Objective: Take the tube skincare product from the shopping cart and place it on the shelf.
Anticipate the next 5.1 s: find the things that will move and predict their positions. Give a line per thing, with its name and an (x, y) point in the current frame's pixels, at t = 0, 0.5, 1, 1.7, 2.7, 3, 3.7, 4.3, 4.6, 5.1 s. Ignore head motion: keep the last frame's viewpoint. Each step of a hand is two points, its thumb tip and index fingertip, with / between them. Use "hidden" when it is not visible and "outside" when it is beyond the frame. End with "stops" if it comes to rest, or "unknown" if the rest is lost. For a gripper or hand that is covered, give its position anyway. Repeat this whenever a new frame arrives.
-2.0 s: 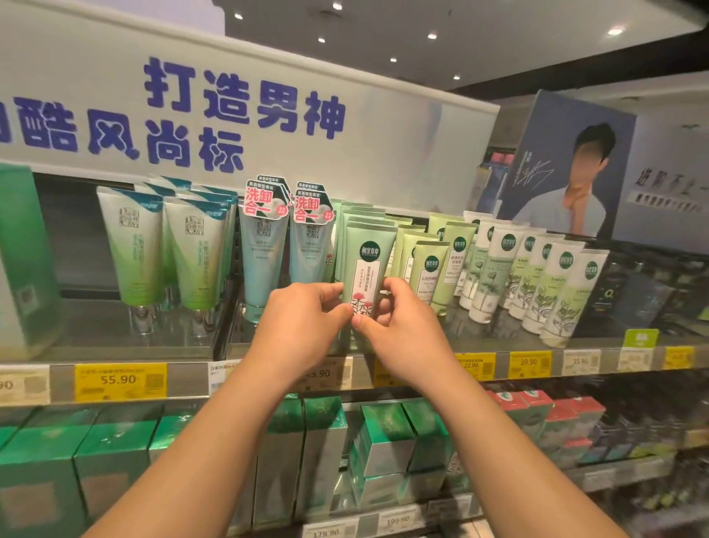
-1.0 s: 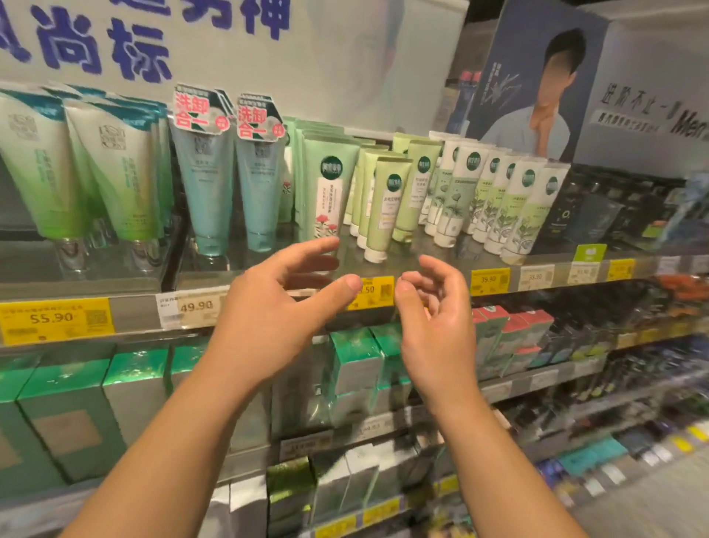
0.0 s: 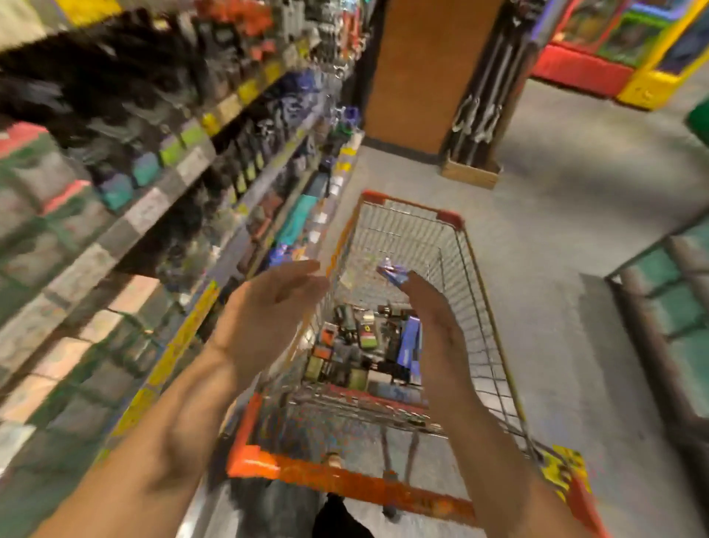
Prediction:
light green cleanser tube: (357, 272) (357, 272) (357, 272) (357, 272) (371, 285) (383, 299) (366, 252) outside hidden hidden
left hand: (319, 290)/(320, 275) (399, 264)/(392, 265) (373, 271)/(374, 280) (350, 292)/(357, 301) (342, 306)/(347, 311) (364, 290)/(365, 294) (363, 266)/(371, 238) (2, 238)/outside unknown
right hand: (413, 295)/(402, 274) (452, 276)/(447, 269) (423, 272)/(421, 272) (364, 291)/(365, 274) (376, 295)/(371, 276) (383, 296)/(380, 297) (367, 241)/(363, 238) (61, 242)/outside outside unknown

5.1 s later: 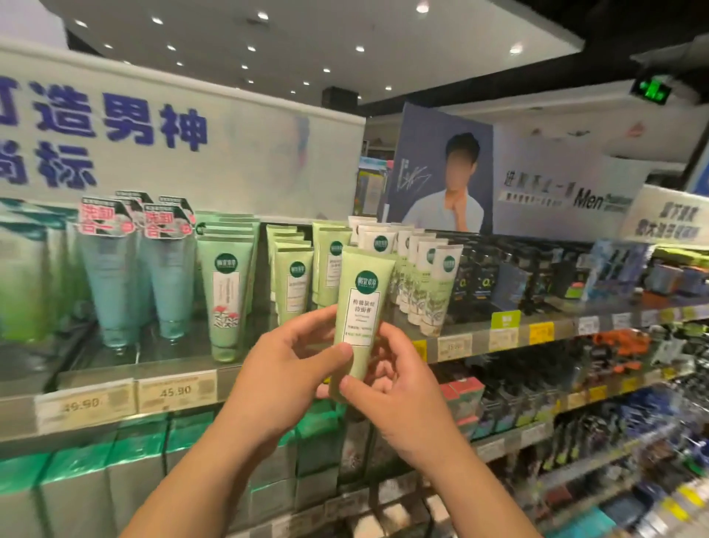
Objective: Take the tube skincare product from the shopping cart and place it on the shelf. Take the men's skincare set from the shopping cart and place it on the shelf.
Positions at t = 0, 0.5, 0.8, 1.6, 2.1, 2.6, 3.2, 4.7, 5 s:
light green cleanser tube: (359, 318) (365, 277) (349, 275) (337, 281) (337, 281) (337, 281) hidden hidden hidden
left hand: (348, 350)/(350, 311) (306, 326)/(309, 308) (276, 333)/(286, 323) (264, 329)/(281, 326) (271, 344)/(293, 337) (401, 453)/(425, 458) outside outside outside
right hand: (339, 382)/(352, 325) (337, 315)/(354, 290) (327, 307)/(346, 283) (330, 306)/(364, 282) (351, 355)/(365, 328) outside/(478, 502) outside outside outside

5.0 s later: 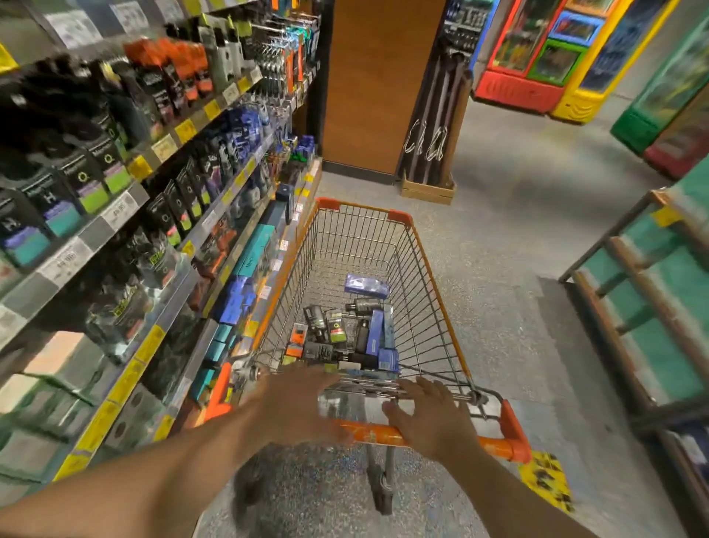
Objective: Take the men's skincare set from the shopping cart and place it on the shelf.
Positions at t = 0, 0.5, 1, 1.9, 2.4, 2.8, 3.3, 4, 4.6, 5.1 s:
orange-trimmed wire shopping cart: (357, 316) (352, 295) (360, 275) (368, 238) (362, 216) stops
left hand: (356, 439)/(339, 367) (352, 389)/(338, 334) (359, 315)/(345, 300) (362, 250)/(348, 243) (358, 214)/(348, 215) (361, 208)/(349, 209) (356, 206)/(344, 206) (355, 202)/(345, 206) (348, 234)/(342, 238) (346, 234)/(341, 237)
right hand: (383, 399)/(401, 373) (381, 359)/(397, 341) (382, 316)/(397, 308) (380, 256)/(391, 254) (375, 225)/(387, 228) (378, 219)/(389, 221) (385, 216)/(389, 227) (372, 229)/(372, 227) (373, 255)/(366, 249) (370, 259)/(363, 254)

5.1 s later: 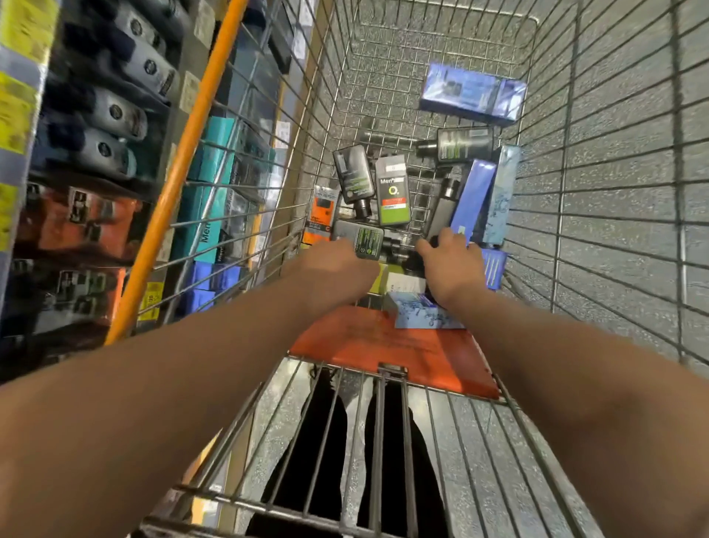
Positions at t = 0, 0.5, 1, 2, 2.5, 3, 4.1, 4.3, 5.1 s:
black pump bottle with teal H: (412, 257) (420, 241) (406, 190) hidden hidden hidden hidden hidden hidden
left hand: (368, 266)/(352, 283) (354, 265)/(355, 278) (365, 230)/(360, 157) unknown
right hand: (443, 266)/(426, 240) (428, 261)/(439, 238) (412, 216)/(449, 174) unknown

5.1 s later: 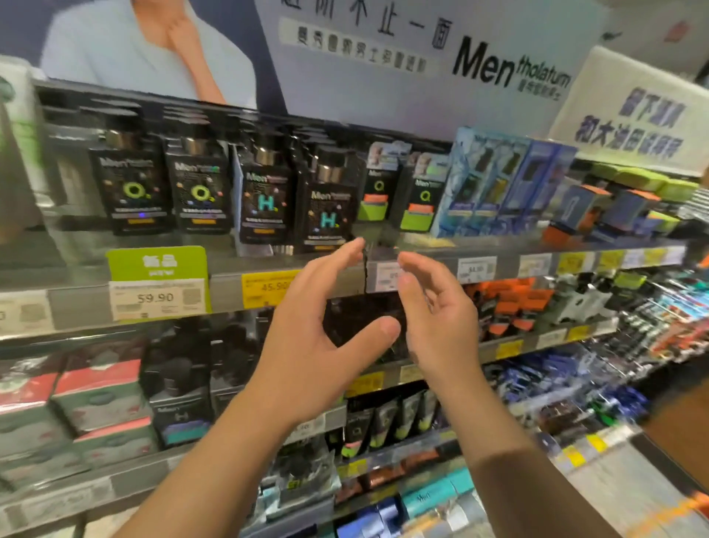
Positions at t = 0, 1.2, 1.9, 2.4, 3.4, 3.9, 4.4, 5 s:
left hand: (392, 315)/(364, 239) outside outside outside outside outside outside outside
right hand: (401, 270)/(398, 251) outside outside outside outside outside outside outside

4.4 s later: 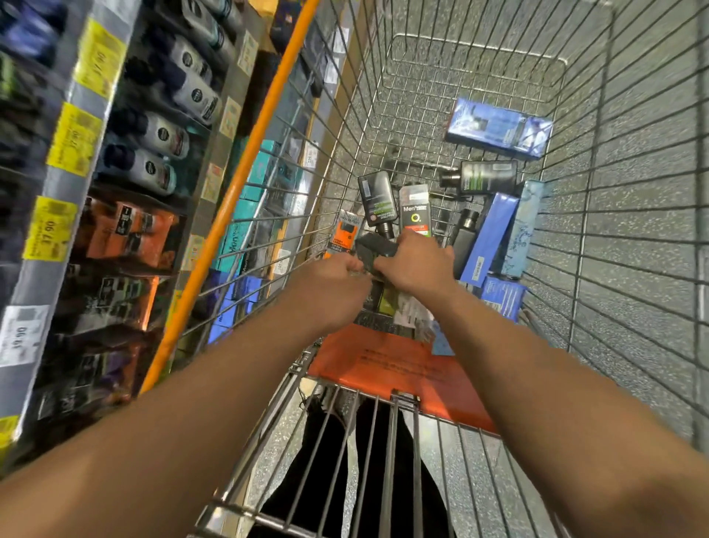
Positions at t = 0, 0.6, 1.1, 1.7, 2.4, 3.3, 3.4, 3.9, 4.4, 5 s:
black Mentholatum bottle with green label: (377, 251) (392, 280) hidden hidden hidden hidden hidden hidden hidden hidden
left hand: (369, 275)/(367, 266) (356, 325)/(367, 207) unknown
right hand: (378, 258)/(398, 255) (372, 236)/(365, 243) unknown

